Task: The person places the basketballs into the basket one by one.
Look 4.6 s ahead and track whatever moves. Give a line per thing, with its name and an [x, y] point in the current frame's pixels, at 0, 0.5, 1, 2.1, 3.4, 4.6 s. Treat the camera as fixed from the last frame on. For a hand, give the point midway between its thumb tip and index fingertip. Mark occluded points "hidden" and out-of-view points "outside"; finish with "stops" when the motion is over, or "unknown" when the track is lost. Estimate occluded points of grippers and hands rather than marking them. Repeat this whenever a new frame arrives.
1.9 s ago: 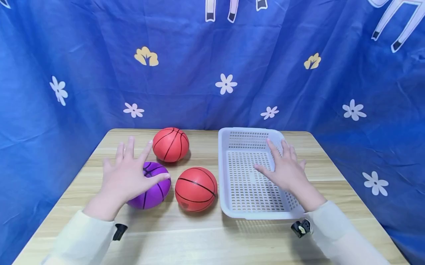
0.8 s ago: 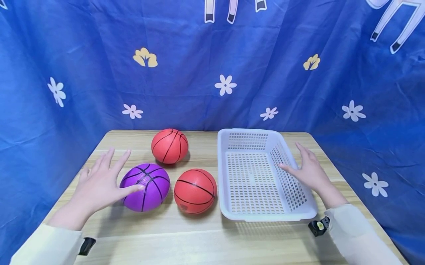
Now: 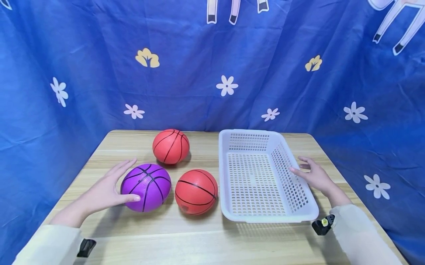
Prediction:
purple basketball: [146, 188] [146, 187] [145, 187] [141, 153] [226, 137] [265, 141]
left hand: [126, 178] [128, 180] [127, 180] [121, 147] [210, 127] [250, 132]

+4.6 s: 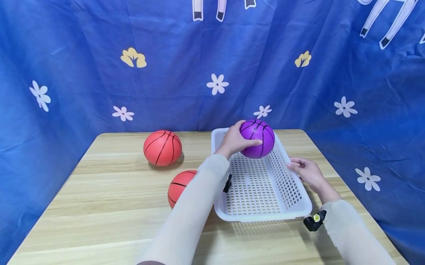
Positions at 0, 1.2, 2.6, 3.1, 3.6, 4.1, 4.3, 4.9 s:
purple basketball: [257, 139] [256, 152] stops
left hand: [242, 131] [244, 143] [196, 120] [164, 126] [146, 134] [146, 144] [146, 145] [145, 142]

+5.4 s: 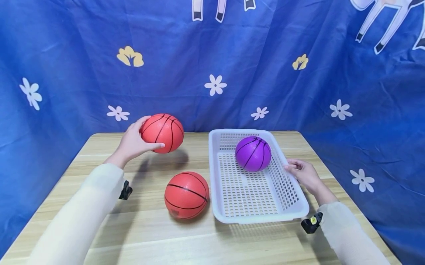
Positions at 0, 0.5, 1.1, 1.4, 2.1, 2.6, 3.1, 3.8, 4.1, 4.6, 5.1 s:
red basketball: [162, 133] [183, 125] [222, 137] [237, 145] [267, 175] [271, 184] [269, 191] [268, 192] [260, 192] stops
left hand: [145, 130] [166, 121] [206, 133] [222, 139] [254, 168] [260, 178] [259, 186] [257, 184] [248, 171] [230, 153] [208, 146]

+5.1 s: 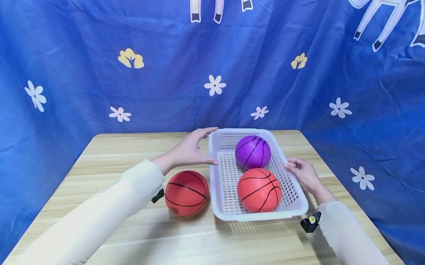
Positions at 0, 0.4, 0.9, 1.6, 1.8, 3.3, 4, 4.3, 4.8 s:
red basketball: [187, 194] [187, 194] [187, 194] [188, 196] [187, 197] [204, 152] [227, 152] [230, 154] [236, 158]
left hand: [206, 145] [189, 153] [174, 170] [171, 186] [171, 187] [187, 143] [213, 142] [218, 146] [223, 151]

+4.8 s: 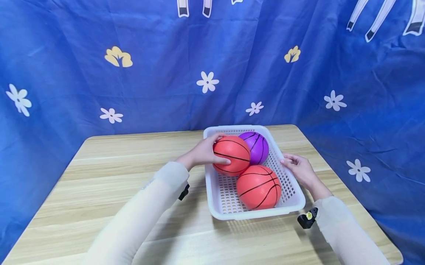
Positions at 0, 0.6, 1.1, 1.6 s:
left hand: [218, 150] [213, 155] [212, 156] [204, 154]

